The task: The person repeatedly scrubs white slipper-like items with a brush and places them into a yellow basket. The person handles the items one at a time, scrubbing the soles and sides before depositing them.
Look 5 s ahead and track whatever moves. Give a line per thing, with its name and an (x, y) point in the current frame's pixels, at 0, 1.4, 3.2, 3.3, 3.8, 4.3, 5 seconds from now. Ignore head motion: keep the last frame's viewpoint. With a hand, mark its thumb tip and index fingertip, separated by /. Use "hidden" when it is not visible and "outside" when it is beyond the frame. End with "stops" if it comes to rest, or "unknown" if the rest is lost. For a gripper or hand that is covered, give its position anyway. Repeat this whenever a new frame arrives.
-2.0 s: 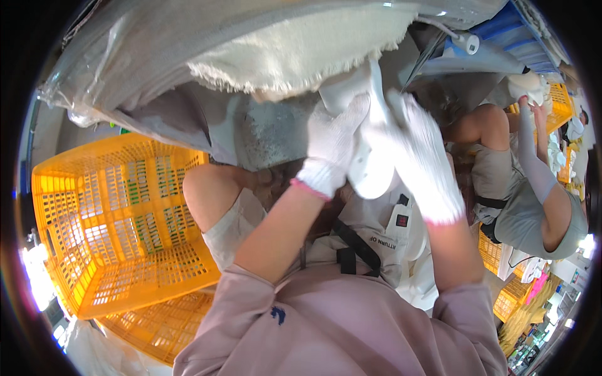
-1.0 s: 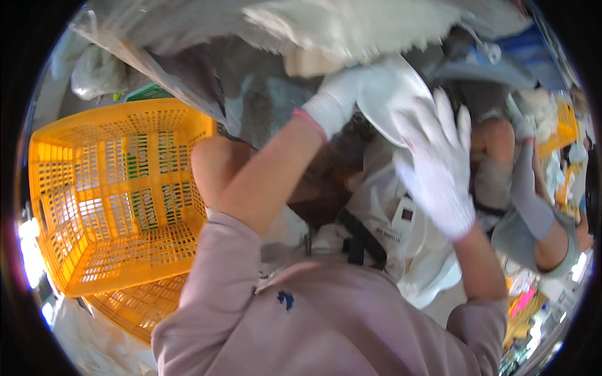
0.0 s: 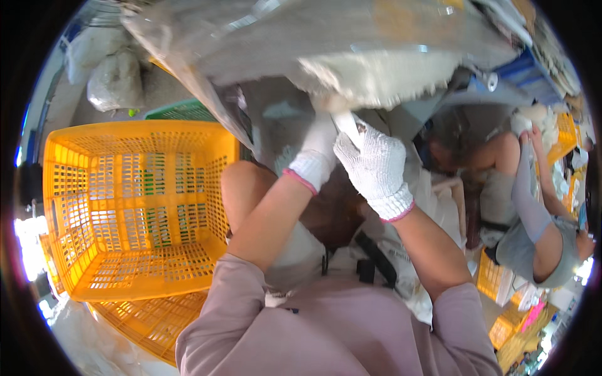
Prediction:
white slipper sole: (348, 127) (353, 153) (350, 138) (345, 133) (357, 168) (379, 186) (370, 169)
left hand: (326, 105)/(347, 108) (331, 105)/(351, 102) (358, 110)/(349, 99) (363, 118)/(366, 102) (310, 129)/(364, 125) (325, 130)/(363, 125) (328, 131)/(378, 132)
right hand: (341, 142)/(348, 138) (350, 196)/(359, 166) (345, 155)/(352, 147) (346, 169)/(351, 155) (368, 227)/(373, 217) (403, 237)/(401, 220) (376, 229)/(376, 209)

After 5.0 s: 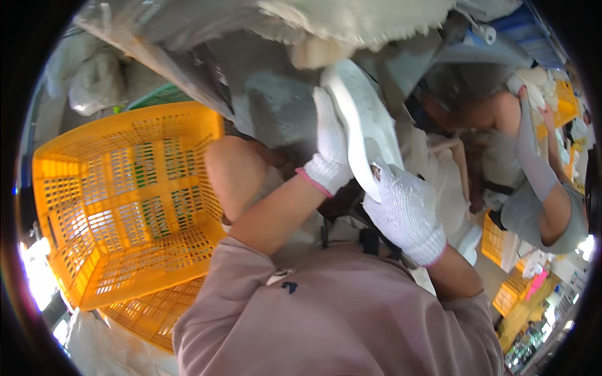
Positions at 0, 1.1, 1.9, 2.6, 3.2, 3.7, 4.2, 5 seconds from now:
white slipper sole: (363, 127) (444, 219) (446, 234) (448, 249) (448, 249) (448, 249) (448, 249) hidden
round white cloth pad: hidden hidden hidden (548, 206) (515, 240) (438, 211) stops
lined yellow crate full of white soles: (450, 197) (450, 197) (450, 197) (450, 197) (450, 197) (450, 197) (467, 240) (335, 350)
left hand: (314, 92)/(369, 89) (334, 121)/(329, 127) (334, 132)/(328, 127) (323, 137)/(321, 124) (342, 135)/(332, 132) (333, 139)/(326, 138) (296, 125)/(288, 129) (474, 140)/(470, 124)
right hand: (375, 194)/(374, 171) (452, 257)/(458, 250) unknown

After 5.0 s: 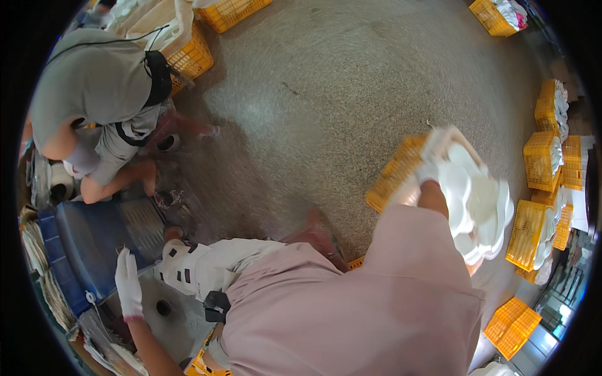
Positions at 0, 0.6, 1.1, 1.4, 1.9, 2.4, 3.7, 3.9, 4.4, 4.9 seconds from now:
empty yellow plastic crate: (202, 365) (202, 365) outside outside outside outside outside stops
left hand: (129, 261)/(128, 252) outside outside unknown
right hand: (418, 170)/(418, 171) (233, 193)/(228, 183) (244, 368)/(242, 371) outside outside (278, 375)/(277, 373) outside outside outside outside

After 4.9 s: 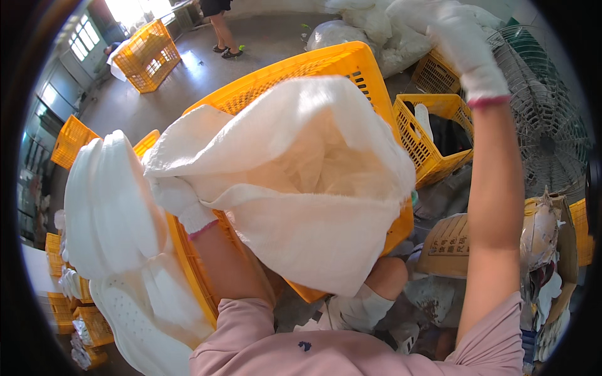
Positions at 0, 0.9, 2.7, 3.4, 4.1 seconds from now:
empty yellow plastic crate: (301, 160) (301, 160) (305, 183) (315, 190) (322, 175)
white sack liner: (296, 179) (308, 184) (307, 185) (310, 186) (314, 141)
left hand: (155, 162)/(156, 151) (201, 177)/(190, 164) (336, 305)/(325, 308) (295, 274)/(287, 262) (299, 262)/(296, 249)
right hand: (377, 60)/(369, 44) (405, 87)/(409, 93) (416, 215)/(408, 221) (378, 258)/(390, 231) (311, 278)/(308, 259)

